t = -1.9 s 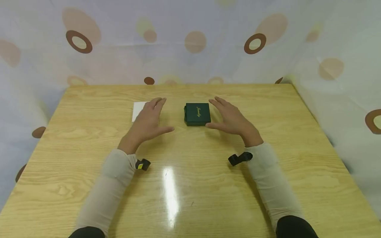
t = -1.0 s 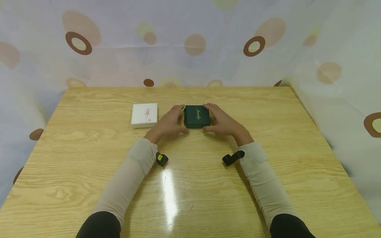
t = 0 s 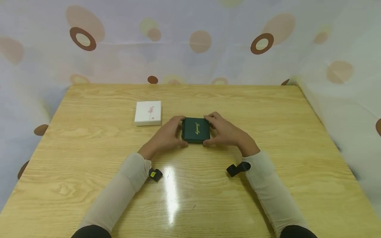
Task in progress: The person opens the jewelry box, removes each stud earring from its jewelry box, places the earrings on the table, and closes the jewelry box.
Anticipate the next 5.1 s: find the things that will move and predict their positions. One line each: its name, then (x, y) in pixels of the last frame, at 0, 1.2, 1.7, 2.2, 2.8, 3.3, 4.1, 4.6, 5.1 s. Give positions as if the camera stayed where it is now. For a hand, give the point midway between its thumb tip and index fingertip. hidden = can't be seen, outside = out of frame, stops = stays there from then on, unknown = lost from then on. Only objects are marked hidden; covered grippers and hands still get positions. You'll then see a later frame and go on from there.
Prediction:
dark green jewelry box lid with gold lettering: (196, 129) (193, 139) (193, 139) (193, 138) (198, 131) (217, 118) (233, 117) stops
green jewelry box base with black insert: (196, 135) (193, 145) (193, 145) (193, 145) (193, 147) (194, 140) stops
left hand: (191, 129) (188, 139) stops
right hand: (208, 129) (197, 139) (197, 140) (197, 140) (202, 132) (221, 120) (238, 118) (238, 117) (235, 114)

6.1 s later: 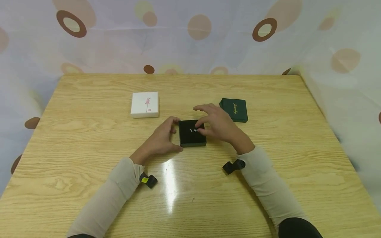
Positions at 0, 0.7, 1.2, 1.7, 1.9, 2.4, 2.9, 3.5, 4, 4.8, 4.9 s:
small silver star stud earring: (195, 130) (195, 130) (195, 130) (195, 131) (195, 131) (195, 131) (196, 131) (197, 130) (200, 126) (226, 124) (226, 125)
right hand: (200, 129) (199, 130) (199, 131) (199, 130) (200, 131) (201, 132) (201, 133) (202, 132) (206, 128) (231, 125) (231, 125)

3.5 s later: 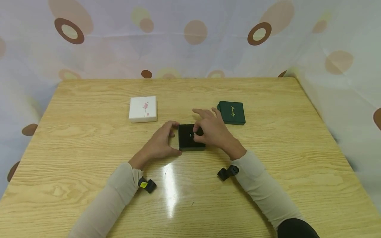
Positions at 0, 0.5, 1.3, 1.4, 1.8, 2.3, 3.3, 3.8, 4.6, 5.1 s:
small silver star stud earring: (195, 133) (198, 129) (224, 127) (224, 127) (223, 128) (224, 129) hidden hidden hidden hidden
right hand: (200, 135) (204, 131) (229, 127) (229, 128) (229, 128) (228, 126) (196, 133) stops

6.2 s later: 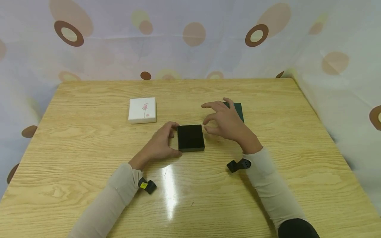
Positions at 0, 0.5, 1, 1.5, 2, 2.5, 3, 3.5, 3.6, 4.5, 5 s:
dark green jewelry box lid with gold lettering: (233, 110) (233, 110) (233, 110) (233, 110) (233, 110) (229, 111) (228, 111) (223, 109) (221, 109) (201, 123) (191, 134)
small silver star stud earring: (204, 126) (224, 126) (226, 130) (226, 131) (227, 132) (227, 132) (227, 132) (227, 132) (227, 132) hidden hidden
right hand: (209, 126) (229, 127) (231, 130) (230, 130) (231, 114) (227, 113) (226, 113) (222, 111) (220, 111) (201, 125) (191, 134)

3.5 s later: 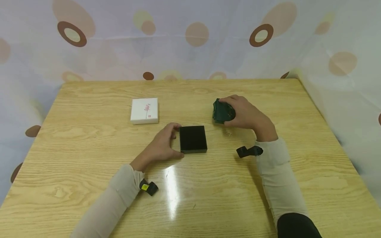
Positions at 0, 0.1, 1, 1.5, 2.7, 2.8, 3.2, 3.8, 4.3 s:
dark green jewelry box lid with gold lettering: (226, 110) (223, 110) (203, 125) (193, 136) (190, 137) (190, 137) (190, 137) (196, 133) (203, 124)
green jewelry box base with black insert: (193, 139) (193, 139) (193, 139) (193, 139) (191, 144) (191, 144) (190, 144) (196, 140) (203, 130)
left hand: (188, 140) (187, 139) (187, 139) (188, 139) (187, 138) (187, 138) (188, 138) (188, 134) (162, 115)
right hand: (225, 112) (223, 112) (204, 126) (193, 136) (191, 139) (191, 139) (191, 139) (196, 133) (204, 125)

